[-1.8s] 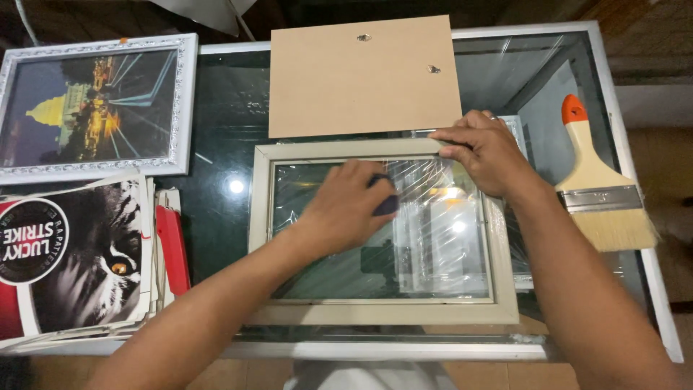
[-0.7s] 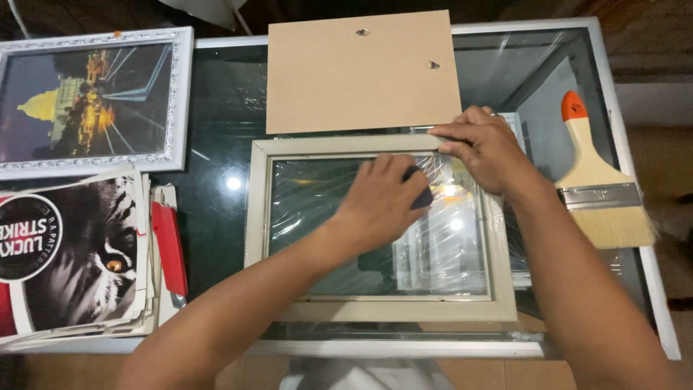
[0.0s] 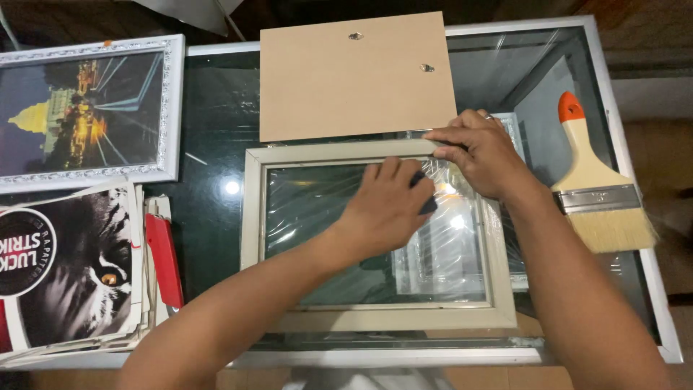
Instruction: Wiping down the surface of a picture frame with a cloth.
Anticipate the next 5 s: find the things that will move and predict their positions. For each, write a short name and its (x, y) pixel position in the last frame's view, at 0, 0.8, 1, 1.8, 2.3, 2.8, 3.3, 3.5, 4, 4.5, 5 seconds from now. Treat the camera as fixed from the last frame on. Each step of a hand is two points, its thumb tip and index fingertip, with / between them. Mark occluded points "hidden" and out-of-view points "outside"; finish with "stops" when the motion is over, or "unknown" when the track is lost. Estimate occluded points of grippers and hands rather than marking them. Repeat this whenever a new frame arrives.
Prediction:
dark blue cloth: (424, 195) (313, 226) (359, 219) (397, 229) (361, 221) (461, 210) (297, 239) (320, 238) (472, 210) (308, 227) (437, 197)
left hand: (427, 220)/(425, 192) (323, 246)/(320, 218) (368, 239)/(361, 214) (405, 254)/(398, 226) (369, 249)/(363, 218) (464, 237)/(462, 206) (308, 255)/(302, 204) (328, 259)/(327, 208) (484, 238)/(469, 175) (320, 249)/(288, 201) (459, 232)/(434, 179)

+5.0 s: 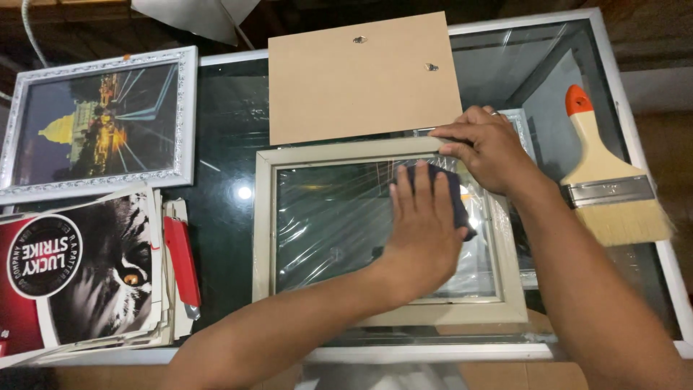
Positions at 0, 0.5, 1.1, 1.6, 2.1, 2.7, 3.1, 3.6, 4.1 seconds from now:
dark blue cloth: (446, 195) (400, 223) (387, 228) (445, 233) (322, 249) (478, 217) (364, 227) (402, 205) (440, 197)
left hand: (468, 230)/(442, 178) (406, 251)/(389, 198) (403, 260)/(383, 212) (447, 271)/(432, 214) (332, 278)/(308, 230) (489, 262)/(485, 204) (371, 253)/(355, 202) (411, 234)/(393, 185) (442, 230)/(429, 177)

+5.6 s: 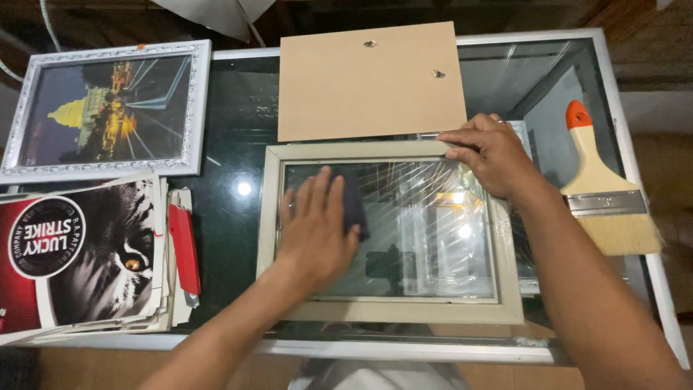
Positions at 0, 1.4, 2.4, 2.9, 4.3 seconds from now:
dark blue cloth: (351, 208) (312, 194) (389, 210) (419, 217) (426, 272)
left hand: (355, 230)/(336, 180) (311, 215)/(306, 175) (380, 235)/(392, 198) (408, 241)/(420, 202) (404, 294)/(430, 262)

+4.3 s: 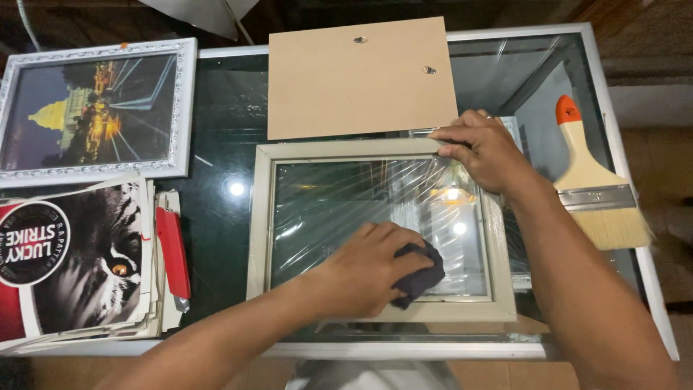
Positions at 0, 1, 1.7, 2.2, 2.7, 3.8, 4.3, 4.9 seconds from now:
dark blue cloth: (419, 271) (346, 266) (297, 268) (481, 267) (301, 249) (320, 263) (329, 183) (435, 183)
left hand: (397, 293)/(423, 261) (328, 295)/(354, 262) (276, 295)/(303, 265) (460, 279)/(485, 267) (297, 275)/(297, 234) (337, 283)/(296, 249) (342, 196)/(306, 168) (447, 208)/(423, 167)

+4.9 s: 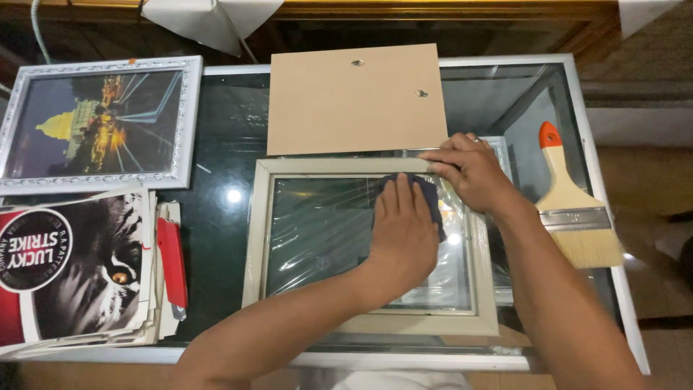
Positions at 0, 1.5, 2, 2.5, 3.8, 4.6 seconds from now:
dark blue cloth: (424, 202) (370, 229) (415, 203) (437, 248) (350, 278) (441, 243)
left hand: (435, 225)/(414, 186) (375, 252)/(361, 206) (425, 238)/(413, 188) (434, 282)/(445, 232) (329, 307)/(361, 280) (444, 266)/(441, 222)

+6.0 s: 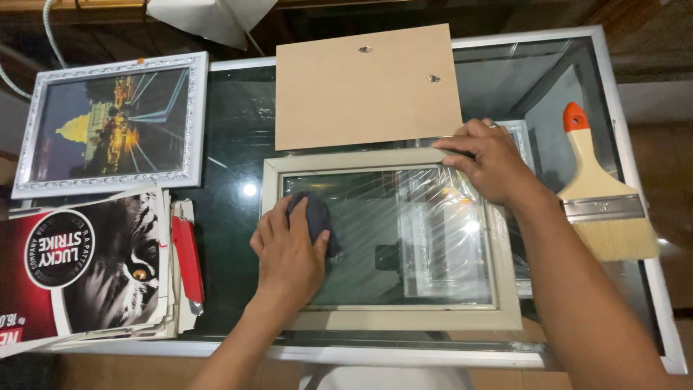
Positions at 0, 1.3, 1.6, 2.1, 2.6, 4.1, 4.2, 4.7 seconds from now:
dark blue cloth: (314, 220) (336, 191) (381, 191) (458, 205) (472, 192) (314, 268) (314, 267) (459, 239)
left hand: (328, 235)/(303, 201) (355, 206)/(326, 174) (399, 211)/(370, 174) (468, 236)/(463, 190) (472, 217)/(470, 181) (288, 288)/(321, 278) (292, 288)/(324, 281) (451, 257)/(471, 248)
right hand: (442, 163)/(434, 147) (443, 163)/(434, 148) (443, 161)/(434, 146) (443, 161)/(433, 147) (467, 135)/(437, 143) (443, 162)/(434, 147) stops

